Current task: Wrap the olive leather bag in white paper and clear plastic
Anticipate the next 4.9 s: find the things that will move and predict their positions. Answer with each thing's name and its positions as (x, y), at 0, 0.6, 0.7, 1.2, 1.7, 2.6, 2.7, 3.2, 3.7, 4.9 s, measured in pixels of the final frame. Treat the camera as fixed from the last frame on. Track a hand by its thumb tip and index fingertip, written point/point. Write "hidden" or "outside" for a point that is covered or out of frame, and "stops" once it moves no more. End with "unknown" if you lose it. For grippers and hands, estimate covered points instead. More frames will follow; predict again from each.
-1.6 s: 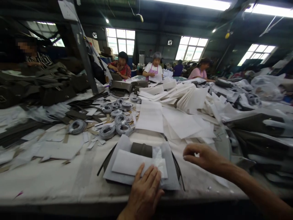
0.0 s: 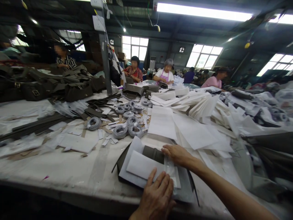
olive leather bag with white paper wrapping: (153, 168) (150, 167) (153, 167) (160, 170) (164, 171) (164, 172) (166, 170) (163, 171) stops
left hand: (178, 202)/(174, 182) (166, 188)/(165, 174) (149, 169)/(150, 159) (150, 183)/(150, 169) (142, 151)/(143, 142) (147, 152)/(150, 149) (152, 170)/(157, 160) (148, 186)/(157, 182) (149, 185)/(155, 178) (152, 204)/(156, 184)
right hand: (163, 150)/(164, 152) (158, 158)/(157, 148) (157, 166)/(156, 151) (172, 201)/(161, 165) (148, 199)/(141, 173) (146, 182)/(141, 168) (145, 182)/(140, 171) (166, 185)/(162, 163) (163, 192)/(162, 166) (158, 195)/(153, 176)

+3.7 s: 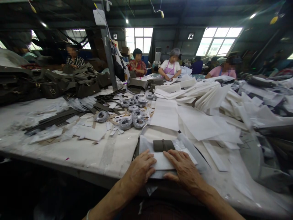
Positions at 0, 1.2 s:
left hand: (152, 169)/(157, 163) (154, 184)/(157, 168)
right hand: (164, 175)/(164, 154) (160, 177)/(155, 161)

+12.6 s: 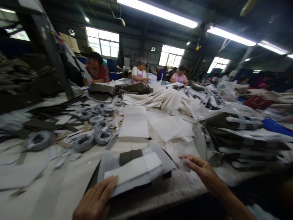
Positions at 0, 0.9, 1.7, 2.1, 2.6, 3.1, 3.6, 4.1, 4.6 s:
olive leather bag with white paper wrapping: (133, 170) (119, 144) (105, 142) (106, 140) (124, 156) (120, 147) (114, 144) (116, 173) (121, 172)
clear plastic strip: (184, 164) (121, 176) (114, 172) (101, 194) (101, 194) (101, 194) (111, 187) (56, 213) (111, 144)
left hand: (103, 197)/(117, 177) (84, 175)/(85, 162) (78, 174)/(76, 163) (79, 175)/(78, 164) (84, 192)/(95, 167) (86, 178)/(88, 164) (86, 176)/(85, 164) (94, 196)/(107, 182) (105, 198)/(115, 180)
right hand: (186, 162)/(185, 167) (144, 172)/(146, 176) (115, 141)/(114, 135) (140, 163)/(144, 150) (128, 202)/(125, 181) (125, 216)/(121, 208) (136, 197)/(136, 203) (113, 184)/(119, 189) (120, 148)/(122, 140)

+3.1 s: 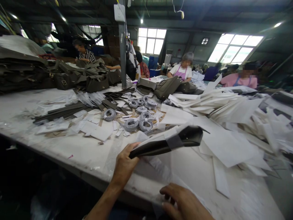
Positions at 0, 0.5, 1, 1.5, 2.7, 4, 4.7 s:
olive leather bag with white paper wrapping: (167, 141) (162, 136) (163, 163) (168, 164) (172, 163) (175, 165) (177, 157)
clear plastic strip: (158, 174) (162, 174) (162, 177) (156, 134) (155, 131) (168, 172) (168, 170)
left hand: (139, 154)/(141, 144) (139, 152)/(138, 142) (145, 171)/(155, 167) (155, 179)/(161, 168) (160, 175)/(165, 166) (155, 175)/(162, 166) (155, 164)/(166, 157)
right hand: (166, 205)/(161, 194) (174, 194)/(173, 199) (170, 173)/(173, 180) (159, 141)/(161, 134) (153, 133)/(157, 135) (177, 211)/(176, 213) (153, 212)/(154, 214)

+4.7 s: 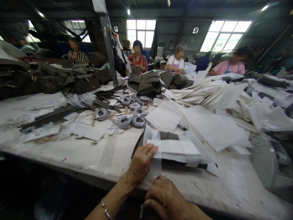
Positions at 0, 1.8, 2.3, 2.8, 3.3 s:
olive leather bag with white paper wrapping: (168, 147) (174, 148) (176, 149) (173, 149) (173, 148)
clear plastic strip: (156, 160) (162, 157) (162, 162) stops
left hand: (148, 156)/(158, 148) (151, 159)/(165, 152) (151, 156)/(165, 152) stops
right hand: (147, 200)/(149, 201) outside outside unknown

